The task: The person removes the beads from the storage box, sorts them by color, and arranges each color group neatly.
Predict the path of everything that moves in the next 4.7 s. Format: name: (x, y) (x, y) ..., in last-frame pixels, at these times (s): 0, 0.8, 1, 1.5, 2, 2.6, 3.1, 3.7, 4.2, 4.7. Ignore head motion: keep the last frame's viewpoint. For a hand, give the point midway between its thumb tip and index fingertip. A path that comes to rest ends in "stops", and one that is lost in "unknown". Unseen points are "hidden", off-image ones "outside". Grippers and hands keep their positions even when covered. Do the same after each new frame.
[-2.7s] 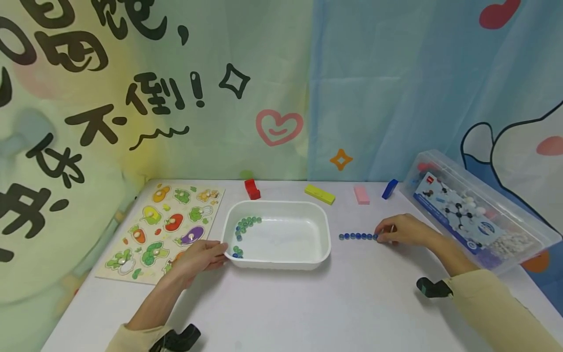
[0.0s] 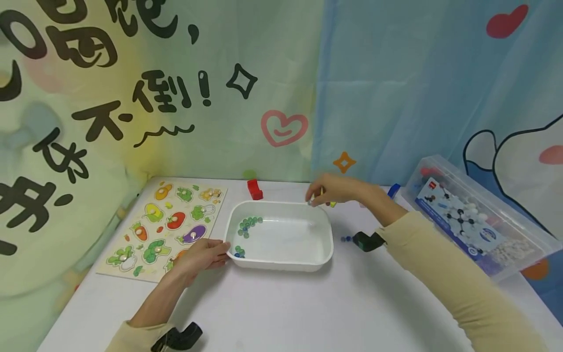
blue glass bead: (310, 202) (386, 239) stops
blue glass bead: (245, 231) (245, 231) (245, 231) (245, 231) (245, 231) (245, 231) (245, 231) (246, 232) (261, 220) (351, 212)
right hand: (316, 204) (389, 237) (388, 240) (385, 240) (385, 224) (286, 207) (254, 227) (254, 232) (269, 219) (356, 213)

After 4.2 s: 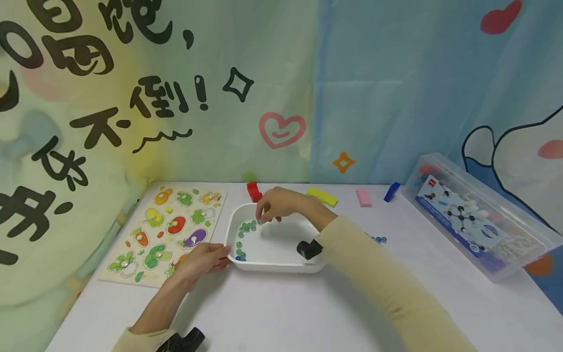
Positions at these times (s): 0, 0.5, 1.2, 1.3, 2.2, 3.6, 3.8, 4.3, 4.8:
blue glass bead: (260, 222) (351, 212) (390, 240) stops
blue glass bead: (243, 259) (243, 259) (243, 259) (243, 259) (243, 259) (243, 259) (243, 255) (244, 246) (303, 211)
right hand: (268, 221) (355, 213) (394, 236) (394, 237) (396, 231) (249, 256) (250, 255) (254, 242) (311, 212)

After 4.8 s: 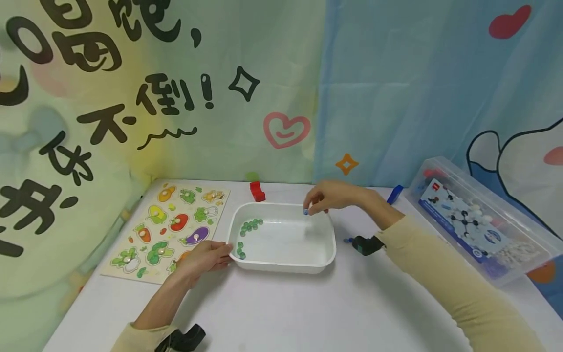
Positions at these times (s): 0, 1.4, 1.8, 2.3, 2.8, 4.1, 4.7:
blue glass bead: (306, 211) (400, 243) stops
blue glass bead: (243, 256) (243, 256) (243, 256) (243, 256) (243, 256) (260, 241) (285, 220)
right hand: (314, 213) (403, 242) (402, 231) (306, 215) (254, 248) (270, 242) (293, 221)

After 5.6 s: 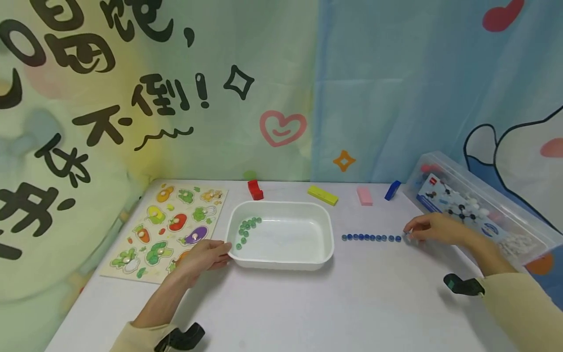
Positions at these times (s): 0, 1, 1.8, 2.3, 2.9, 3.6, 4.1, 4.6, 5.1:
green glass bead: (259, 220) (259, 220) (259, 220) (259, 220) (260, 221) (300, 204) (345, 237) (347, 250) (348, 251)
right hand: (408, 233) (405, 238) (323, 204) (264, 221) (270, 226) (306, 206) (353, 234) (352, 248) (352, 251)

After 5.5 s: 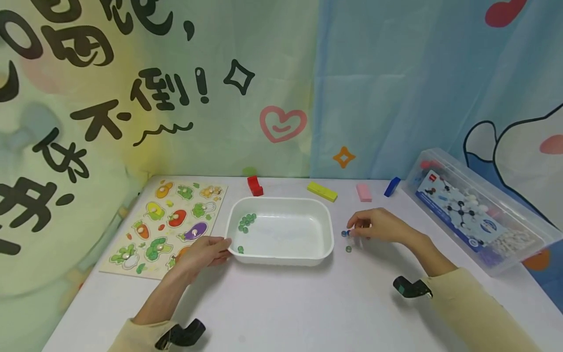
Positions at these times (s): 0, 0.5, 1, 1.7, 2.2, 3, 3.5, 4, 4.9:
green glass bead: (253, 216) (253, 216) (254, 218) (255, 222) (301, 204) (358, 248) (354, 247) (354, 248) hidden
right hand: (354, 230) (297, 207) (259, 220) (263, 224) (307, 207) (361, 246) (358, 247) (359, 248) (279, 208)

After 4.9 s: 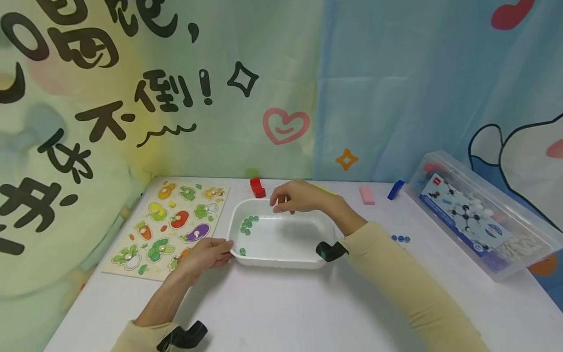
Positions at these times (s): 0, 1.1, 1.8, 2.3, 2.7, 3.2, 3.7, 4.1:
green glass bead: (249, 225) (249, 226) (266, 213) (341, 216) (366, 251) stops
right hand: (282, 210) (259, 227) (276, 214) (347, 217) (372, 248) (368, 251) (370, 248) (346, 220)

